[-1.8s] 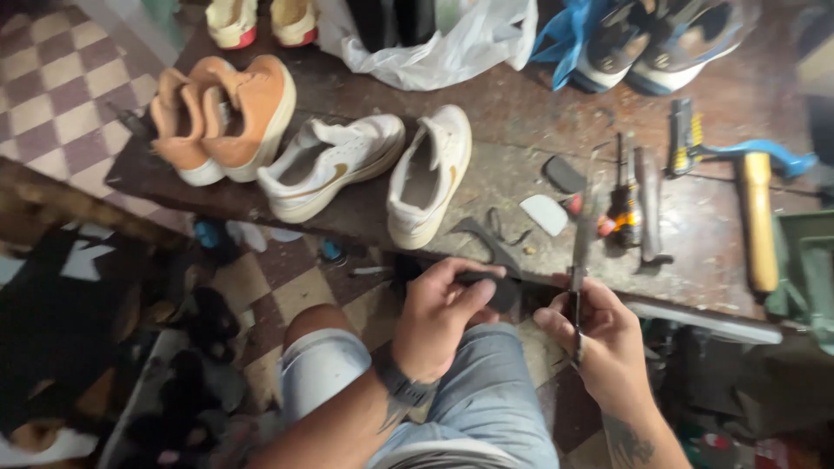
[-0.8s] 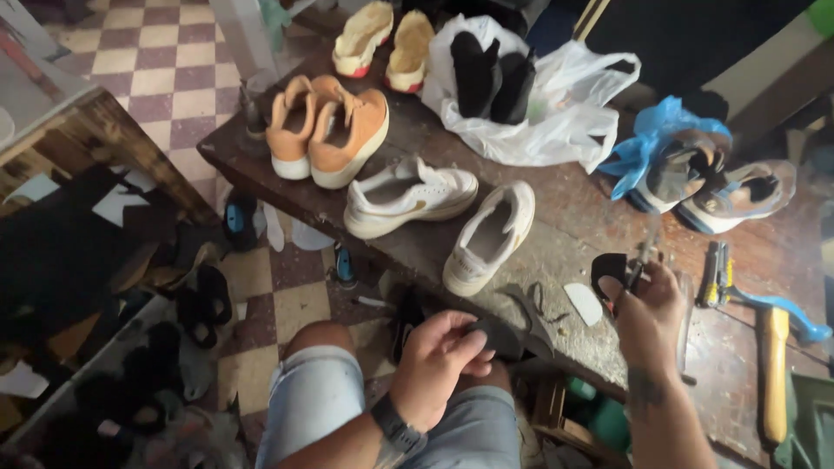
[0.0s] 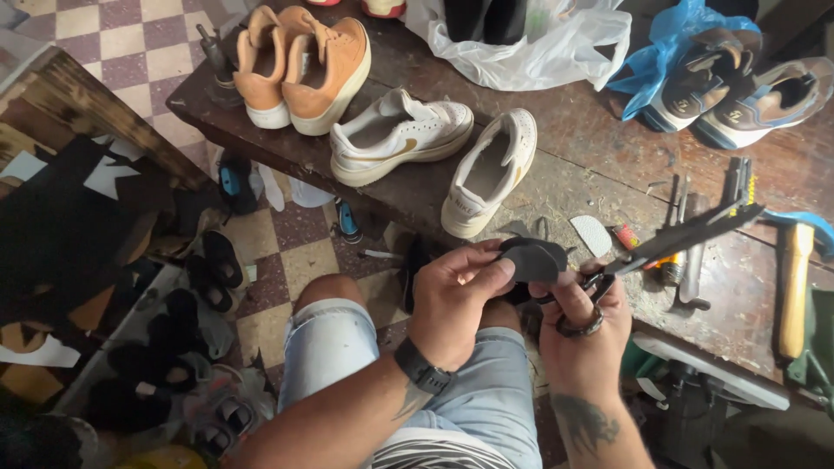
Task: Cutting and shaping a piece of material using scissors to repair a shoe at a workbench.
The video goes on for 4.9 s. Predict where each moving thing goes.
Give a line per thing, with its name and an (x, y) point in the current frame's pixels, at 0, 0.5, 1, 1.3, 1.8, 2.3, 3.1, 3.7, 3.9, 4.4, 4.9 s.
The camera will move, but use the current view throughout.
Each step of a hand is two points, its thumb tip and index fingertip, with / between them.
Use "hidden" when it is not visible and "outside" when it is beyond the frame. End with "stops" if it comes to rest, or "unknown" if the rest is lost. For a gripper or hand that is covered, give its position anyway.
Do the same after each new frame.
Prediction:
large metal scissors: (645, 255) (636, 249) (630, 249) (648, 254) (669, 286) (664, 272) (548, 285) (524, 282) stops
black rubber heel piece, rough cut: (524, 257) (527, 271) (526, 269) (531, 269) (529, 269) (532, 273) (497, 228) (504, 237) (507, 240) (509, 248) (505, 247)
dark half-round heel piece: (537, 261) (533, 276) (531, 274) (535, 273) (531, 272) (529, 277) (493, 231) (501, 240) (503, 242) (506, 251) (501, 249)
left hand: (508, 266)/(510, 255) (509, 269)/(510, 266) (509, 270)/(507, 267) (520, 272)/(518, 240) (516, 279)/(513, 245) (520, 285)/(518, 245) (499, 229)/(501, 231) (508, 240)/(508, 242) (509, 245)/(509, 237) (511, 251)/(511, 250) (511, 249)/(509, 254)
right hand: (561, 277)/(582, 273) (554, 293)/(574, 281) (563, 297)/(575, 284) (554, 287)/(580, 282) (535, 304)/(586, 284) (555, 293)/(588, 286) (526, 350)/(512, 294) (498, 351)/(478, 303) (501, 348)/(482, 295) (499, 345)/(489, 323) (495, 341)/(501, 338)

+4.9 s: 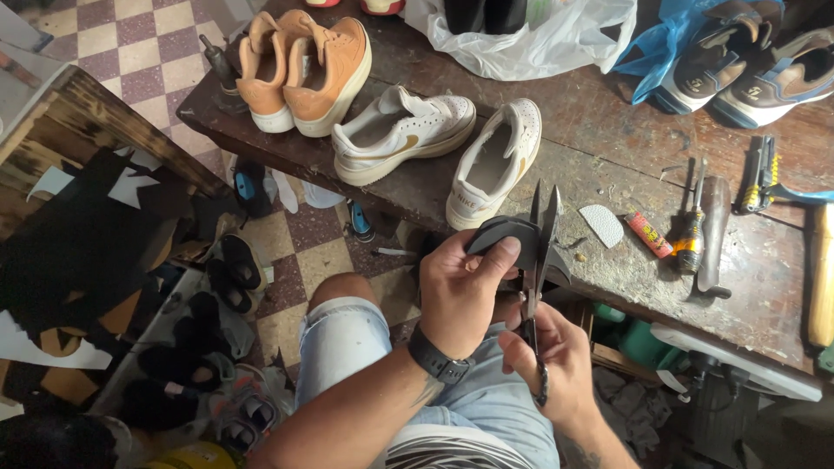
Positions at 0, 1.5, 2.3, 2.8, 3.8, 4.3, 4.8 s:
large metal scissors: (536, 274) (540, 294) (543, 299) (547, 303) (545, 305) (550, 310) (541, 311)
black rubber heel piece, rough cut: (507, 240) (508, 255) (517, 275) (517, 279) (516, 290) (502, 292) (509, 293)
dark half-round heel piece: (503, 242) (504, 257) (514, 276) (515, 280) (513, 291) (500, 293) (505, 281)
left hand: (512, 242)/(511, 247) (516, 254)/(513, 263) (530, 278)/(523, 290) (529, 282)/(524, 289) (533, 285)/(522, 298) (515, 299)/(528, 296) (523, 309)/(546, 295)
right hand: (501, 335)/(508, 332) (517, 347)/(524, 347) (522, 358)/(517, 329) (532, 358)/(542, 358) (528, 360)/(541, 356) (524, 369)/(540, 312) (526, 355)/(554, 310)

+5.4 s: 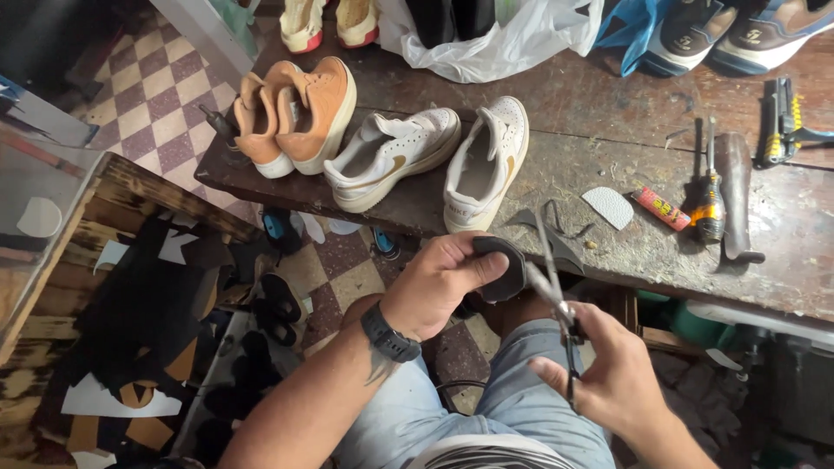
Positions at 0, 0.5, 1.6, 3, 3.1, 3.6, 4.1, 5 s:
large metal scissors: (558, 300) (548, 290) (554, 296) (555, 308) (544, 297) (543, 278) (553, 279) (789, 201)
black rubber heel piece, rough cut: (500, 267) (510, 278) (510, 303) (499, 249) (498, 251) (495, 257) (493, 249) hidden
dark half-round heel piece: (498, 268) (507, 280) hidden (496, 250) (495, 253) (492, 259) (490, 250) hidden
left hand: (508, 260)/(515, 266) (521, 271)/(534, 266) (530, 305)/(537, 293) (502, 244)/(502, 235) (504, 246)/(504, 240) (506, 254)/(501, 249) (496, 245)/(495, 237) (545, 273)/(548, 274)
right hand: (533, 364)/(560, 313) (519, 347)/(556, 308) (550, 331)/(578, 287) (525, 359)/(550, 338) (514, 352)/(546, 307) (517, 322)/(563, 314) (519, 335)/(552, 296) (768, 257)/(820, 229)

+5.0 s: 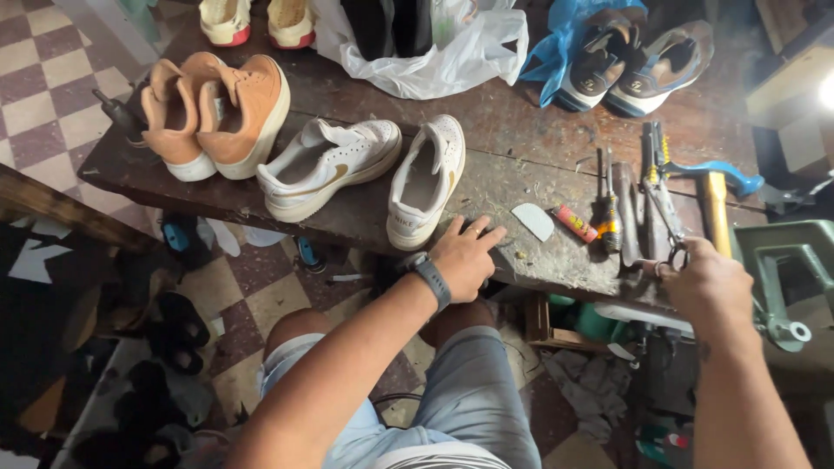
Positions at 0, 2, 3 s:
large metal scissors: (665, 219) (667, 238) (667, 238)
black rubber heel piece, rough cut: hidden (466, 347) (451, 324)
dark half-round heel piece: hidden (465, 349) (451, 324)
dark grey rubber offcut: (495, 254) outside hidden
left hand: (479, 282)/(482, 282) (470, 356)/(475, 318) (452, 332)/(455, 310)
right hand: (653, 264)/(686, 242) (678, 392)/(683, 367) (468, 333)/(466, 301)

